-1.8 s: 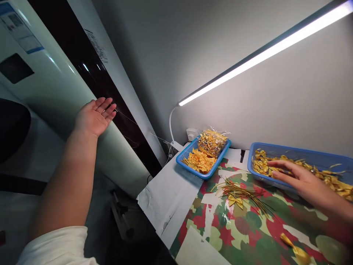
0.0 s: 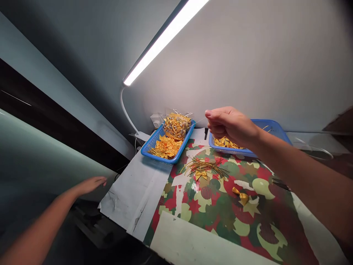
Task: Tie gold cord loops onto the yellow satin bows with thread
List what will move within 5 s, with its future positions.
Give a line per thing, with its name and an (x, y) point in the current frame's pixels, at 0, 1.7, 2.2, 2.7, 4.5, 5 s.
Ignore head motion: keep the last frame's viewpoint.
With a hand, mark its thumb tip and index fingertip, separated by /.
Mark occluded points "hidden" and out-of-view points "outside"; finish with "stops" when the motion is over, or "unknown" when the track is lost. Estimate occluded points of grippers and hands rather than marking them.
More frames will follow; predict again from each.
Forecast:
thin pale thread: hidden (221, 103) (225, 111) (230, 121) (203, 160) (204, 168)
right hand: (202, 114)/(226, 122) (241, 82)/(271, 106) unknown

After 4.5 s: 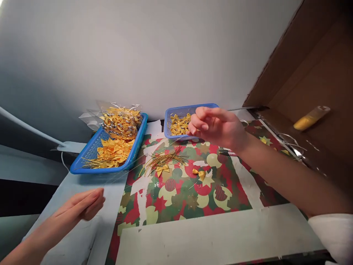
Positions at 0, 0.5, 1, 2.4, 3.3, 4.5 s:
thin pale thread: (149, 160) (150, 168) (179, 183) (198, 170) (197, 170) (198, 175)
right hand: (200, 106)/(210, 123) (171, 162)/(174, 170) (186, 185)/(190, 195) (200, 160)/(200, 168) (201, 170)/(200, 167) (202, 175)/(204, 178)

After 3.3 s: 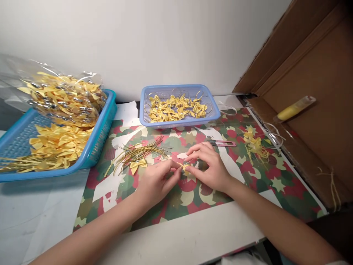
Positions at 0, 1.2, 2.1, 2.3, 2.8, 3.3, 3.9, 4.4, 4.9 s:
left hand: (178, 169)/(180, 173) (178, 173)/(175, 182) (178, 174)/(177, 182) (177, 174)/(175, 182) (175, 174)/(171, 182) (179, 170)/(175, 179) (181, 165)/(173, 173) (182, 165)/(172, 173) (184, 163)/(175, 174)
right hand: (185, 166)/(185, 162) (187, 171)/(189, 175) (188, 168)/(188, 172) (187, 169)/(188, 172) (187, 168)/(189, 173) (186, 168)/(185, 153) (188, 160)/(183, 160) stops

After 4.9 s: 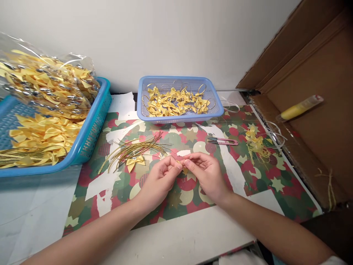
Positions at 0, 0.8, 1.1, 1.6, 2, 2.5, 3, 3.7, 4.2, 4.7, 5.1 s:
left hand: (184, 162)/(175, 173) (182, 165)/(174, 176) (181, 165)/(174, 177) (182, 165)/(175, 176) (181, 171)/(174, 179) (180, 171)/(174, 179) (179, 169)/(174, 179) (181, 173)/(175, 187) (183, 172)/(168, 185) (180, 175)/(189, 157) (185, 158)/(180, 170)
right hand: (184, 160)/(184, 161) (186, 159)/(187, 159) (186, 159)/(188, 159) (187, 160)/(188, 160) (185, 161)/(188, 164) (182, 162)/(187, 164) (187, 165)/(186, 154) (185, 167)/(187, 172) (190, 167)/(190, 170) (188, 173)/(186, 178) (184, 159)/(184, 162)

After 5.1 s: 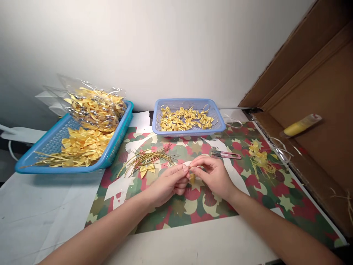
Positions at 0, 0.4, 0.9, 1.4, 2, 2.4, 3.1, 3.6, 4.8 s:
thin pale thread: (189, 169) (182, 164) (182, 165) (185, 168) (182, 170) (182, 169) (182, 166) stops
left hand: (190, 166)/(185, 178) (180, 161)/(178, 173) (180, 166)/(182, 178) (182, 168)/(184, 172) (178, 168)/(178, 181) (179, 167)/(178, 179) (178, 164)/(181, 175) stops
right hand: (189, 168)/(189, 170) (187, 162)/(187, 165) (184, 167)/(181, 165) (185, 166)/(183, 168) (185, 171)/(183, 174) (184, 170)/(181, 173) (184, 166)/(185, 162) stops

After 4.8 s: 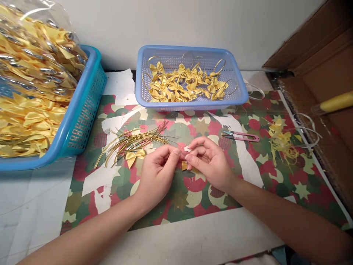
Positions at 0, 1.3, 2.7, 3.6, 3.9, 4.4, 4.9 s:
left hand: (179, 150)/(182, 165) (179, 149)/(181, 164) (180, 153)/(185, 162) (188, 160)/(184, 149) (191, 159)/(187, 163) (186, 155)/(186, 162) (183, 154)/(180, 163)
right hand: (186, 155)/(188, 151) (185, 156)/(189, 152) (186, 154)/(180, 145) (188, 152)/(187, 156) (187, 153)/(186, 159) stops

